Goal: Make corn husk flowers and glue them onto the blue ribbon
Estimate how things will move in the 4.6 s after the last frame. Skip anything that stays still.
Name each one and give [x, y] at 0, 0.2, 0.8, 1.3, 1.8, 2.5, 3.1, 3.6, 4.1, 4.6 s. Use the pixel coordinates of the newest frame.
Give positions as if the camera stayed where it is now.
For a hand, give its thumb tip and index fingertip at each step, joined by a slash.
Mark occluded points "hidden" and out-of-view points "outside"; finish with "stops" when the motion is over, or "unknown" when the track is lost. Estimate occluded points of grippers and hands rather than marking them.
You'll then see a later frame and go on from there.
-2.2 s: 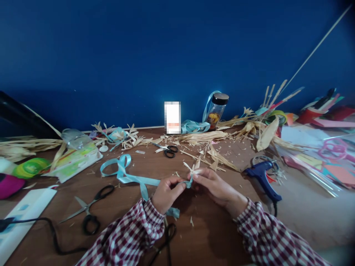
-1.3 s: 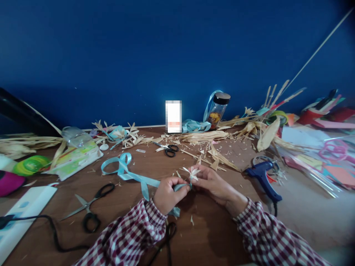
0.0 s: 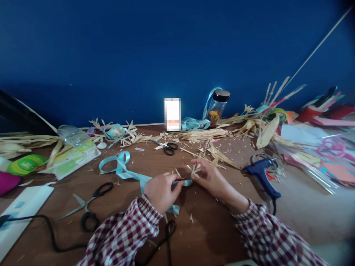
blue hot glue gun: [262, 173] [262, 173] [262, 173] [262, 173] [262, 173] [264, 173] [282, 170] [245, 185] [224, 192] [219, 193]
left hand: [182, 181]/[182, 181] [181, 182]/[175, 188] [186, 187]/[189, 183] [188, 190]/[189, 188] [186, 189]/[187, 186] [188, 190]/[188, 189] [188, 193]/[189, 189] [188, 195]/[190, 189] [188, 196]/[188, 191] [188, 194]/[187, 191]
right hand: [191, 177]/[191, 163] [193, 176]/[193, 162] [193, 177]/[193, 164] [194, 179]/[193, 168] [196, 175]/[195, 172] [260, 185]/[262, 180] [285, 180]/[285, 171] [253, 198]/[250, 199] [234, 202]/[235, 213] [227, 202]/[223, 201]

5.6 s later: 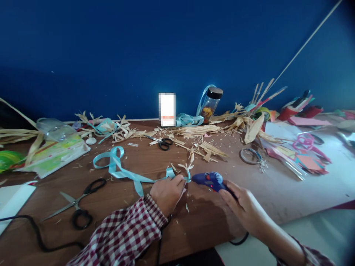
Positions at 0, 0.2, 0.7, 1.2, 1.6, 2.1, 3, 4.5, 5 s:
blue hot glue gun: [213, 182] [215, 182] [211, 181] [209, 179] [209, 176] [210, 178] [214, 176] [207, 177] [206, 176]
right hand: [220, 190]/[220, 194] [223, 192]/[222, 195] [219, 189]/[220, 196] [216, 186]/[218, 192] [216, 184]/[219, 191] [219, 186]/[220, 193] [223, 186]/[226, 195] [214, 184]/[215, 190] [212, 183]/[220, 194]

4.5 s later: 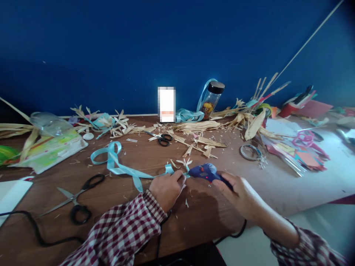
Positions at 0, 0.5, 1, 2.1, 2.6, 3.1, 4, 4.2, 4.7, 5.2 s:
blue hot glue gun: [208, 173] [207, 172] [207, 170] [210, 172] [210, 170] [212, 175] [212, 176] [229, 171] [251, 158] [250, 160]
right hand: [214, 180]/[215, 186] [213, 179]/[220, 190] [212, 176]/[219, 188] [216, 178]/[221, 190] [214, 176]/[221, 188] [218, 182]/[225, 193] [217, 183]/[222, 194] [236, 177]/[231, 184] [253, 166]/[256, 158] [200, 174]/[196, 179]

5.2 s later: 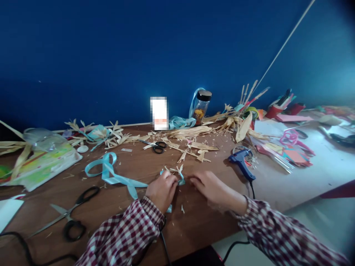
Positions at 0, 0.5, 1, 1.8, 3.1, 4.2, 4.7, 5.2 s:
right hand: [193, 178]/[190, 184] [175, 169]/[175, 171] [175, 171]/[174, 170] [175, 176]/[174, 169] [173, 178]/[176, 172] [175, 176]/[176, 178] [175, 173]/[176, 177] [175, 177]/[176, 175]

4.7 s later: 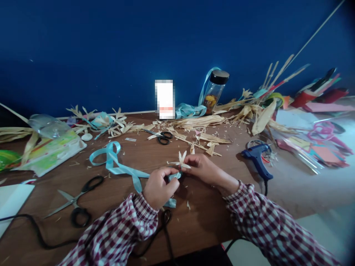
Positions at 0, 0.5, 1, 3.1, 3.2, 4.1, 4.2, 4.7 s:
corn husk flower on a stem: [181, 163] [181, 162] [184, 162] [191, 151] [192, 151] [186, 155] [186, 155] [186, 158]
long light blue ribbon: [118, 168] [117, 168] [117, 169] [75, 170] [81, 174] [102, 163] [106, 163] [80, 168]
left hand: [176, 178]/[180, 175] [176, 177]/[179, 176] [173, 173]/[178, 176] [52, 155]/[49, 148] [85, 157]/[83, 144] [181, 166]/[182, 165] [179, 166]/[181, 164] [180, 168]/[181, 169]
right hand: [181, 169]/[182, 171] [181, 172]/[182, 170] [182, 170]/[182, 171] [189, 159]/[194, 159] [189, 158]/[194, 159] [189, 164]/[190, 161] [188, 165]/[189, 162] [184, 166]/[188, 164]

